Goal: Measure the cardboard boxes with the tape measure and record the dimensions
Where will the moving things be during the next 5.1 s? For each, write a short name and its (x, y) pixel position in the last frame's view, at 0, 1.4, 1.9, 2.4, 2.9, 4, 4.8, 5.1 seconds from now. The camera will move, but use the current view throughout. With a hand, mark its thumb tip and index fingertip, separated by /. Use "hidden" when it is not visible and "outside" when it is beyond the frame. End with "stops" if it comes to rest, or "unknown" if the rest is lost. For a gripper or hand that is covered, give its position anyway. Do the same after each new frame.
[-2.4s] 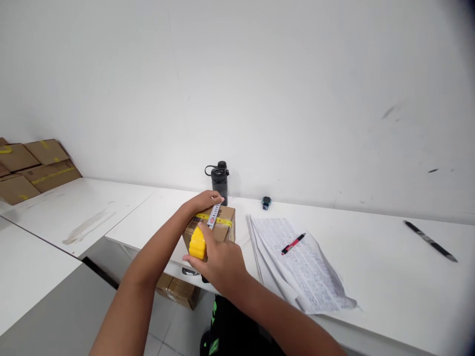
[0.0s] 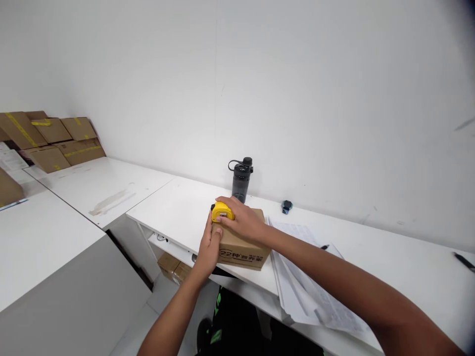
yellow tape measure: (222, 213) (287, 225) (287, 225) (228, 215) (283, 258) (331, 284) (324, 280) (325, 281)
red and black pen: (324, 247) (324, 247) (324, 247) (324, 247) (324, 247) (317, 245) (324, 256) (367, 279)
left hand: (219, 227)/(211, 211) (219, 223)/(216, 212) (219, 224)/(216, 211) (219, 225)/(214, 212) (253, 279)/(235, 239) (333, 272)/(327, 258) (324, 268)/(321, 256) (325, 268)/(321, 257)
right hand: (220, 217)/(215, 201) (286, 231)/(278, 213) (287, 233)/(280, 213) (225, 222)/(220, 202) (271, 278)/(293, 238) (327, 255)/(317, 244) (344, 265)/(337, 254) (348, 264)/(349, 264)

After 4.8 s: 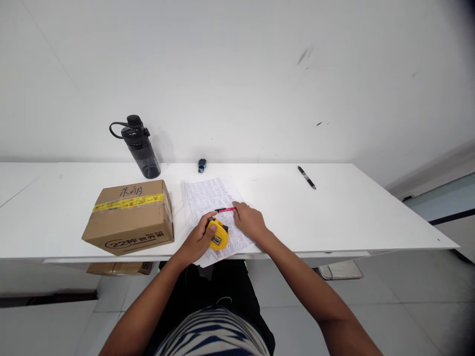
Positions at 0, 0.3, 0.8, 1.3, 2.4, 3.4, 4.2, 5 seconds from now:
red and black pen: (226, 209) (248, 216) (281, 231) (275, 226) (275, 227) (277, 225) (276, 225) (237, 205)
right hand: (236, 211)/(233, 203) (235, 212)/(238, 209) (254, 218)/(250, 226) (252, 223)/(266, 236) (253, 225)/(269, 236) (255, 223)/(270, 235) (256, 224)/(272, 235) (251, 221)/(252, 208)

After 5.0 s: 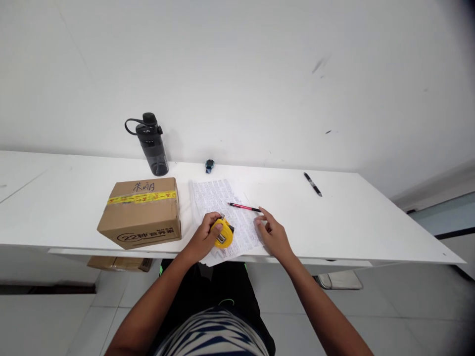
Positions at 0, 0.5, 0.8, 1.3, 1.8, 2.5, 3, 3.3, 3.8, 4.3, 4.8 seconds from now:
yellow tape measure: (223, 233) (188, 250) (171, 236) (199, 191) (185, 194) (110, 255) (106, 255) (123, 257) (180, 260) (166, 210) (99, 205)
small cardboard box with yellow tape: (142, 212) (142, 212) (142, 212) (142, 212) (142, 212) (142, 212) (142, 212) (142, 212) (140, 213) (134, 227) (141, 239)
left hand: (220, 226)/(220, 219) (167, 253)/(168, 240) (100, 250)/(112, 239) (94, 211)/(85, 227) (102, 207)/(97, 222) (144, 181)/(143, 186) (144, 186)/(141, 192) (131, 177)/(127, 185) (159, 253)/(150, 204) (88, 247)/(110, 230) (110, 229)/(93, 211)
right hand: (258, 223)/(258, 210) (192, 256)/(187, 233) (189, 237)/(174, 218) (200, 198)/(200, 176) (188, 201)/(187, 177) (86, 272)/(84, 253) (79, 273)/(83, 251) (119, 267)/(97, 260) (181, 269)/(194, 251) (168, 215)/(169, 189) (103, 213)/(80, 200)

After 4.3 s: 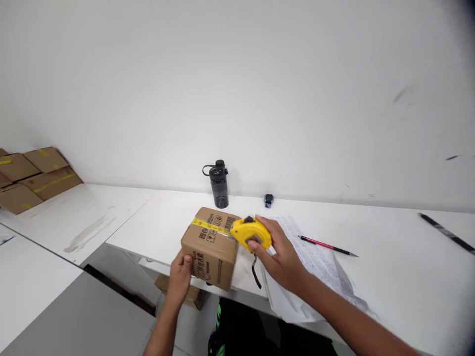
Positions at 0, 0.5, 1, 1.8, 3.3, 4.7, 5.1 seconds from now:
yellow tape measure: (251, 234) (200, 224) (249, 231) (261, 234) (312, 296) outside outside
small cardboard box with yellow tape: (212, 246) (224, 258) (221, 227) stops
red and black pen: (327, 246) (327, 246) (327, 246) (327, 246) (327, 246) (430, 305) (427, 304)
left hand: (189, 255)/(195, 245) (204, 244)/(190, 228) (203, 248)/(200, 230) (201, 244)/(200, 228) (311, 328)/(293, 274) outside outside
right hand: (252, 240)/(253, 217) (203, 230)/(190, 219) (256, 240)/(239, 226) (264, 242)/(248, 222) (325, 326)/(335, 277) (371, 281)/(389, 309) (370, 284)/(388, 310)

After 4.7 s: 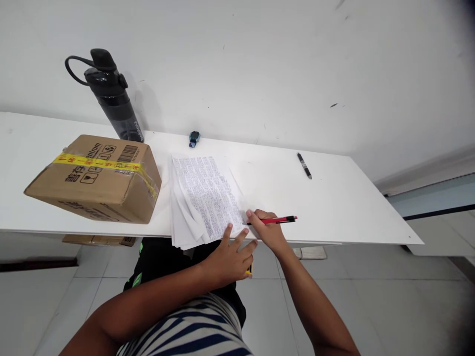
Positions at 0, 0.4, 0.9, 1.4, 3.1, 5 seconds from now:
yellow tape measure: (249, 270) (247, 270) (246, 269) (245, 268) (245, 281) (283, 181)
red and black pen: (273, 221) (272, 220) (273, 220) (274, 218) (264, 204) (191, 201)
left hand: (252, 274)/(251, 255) (251, 275)/(249, 256) (248, 273)/(247, 255) (248, 270)/(246, 254) (254, 308)/(250, 271) (8, 153)/(1, 173)
right hand: (247, 212)/(252, 227) (246, 213)/(251, 228) (248, 212)/(250, 227) (250, 211)/(254, 227) (260, 199)/(265, 186) unknown

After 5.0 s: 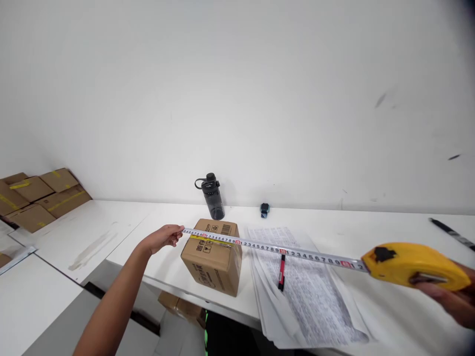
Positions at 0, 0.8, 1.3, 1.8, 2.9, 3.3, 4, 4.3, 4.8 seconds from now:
yellow tape measure: (414, 267) (351, 260) (318, 256) (254, 242) (203, 280) (243, 289) (221, 234) (167, 247) (187, 250)
small cardboard box with yellow tape: (213, 255) (213, 255) (213, 255) (213, 255) (213, 255) (213, 255) (187, 262) (188, 275) (188, 275)

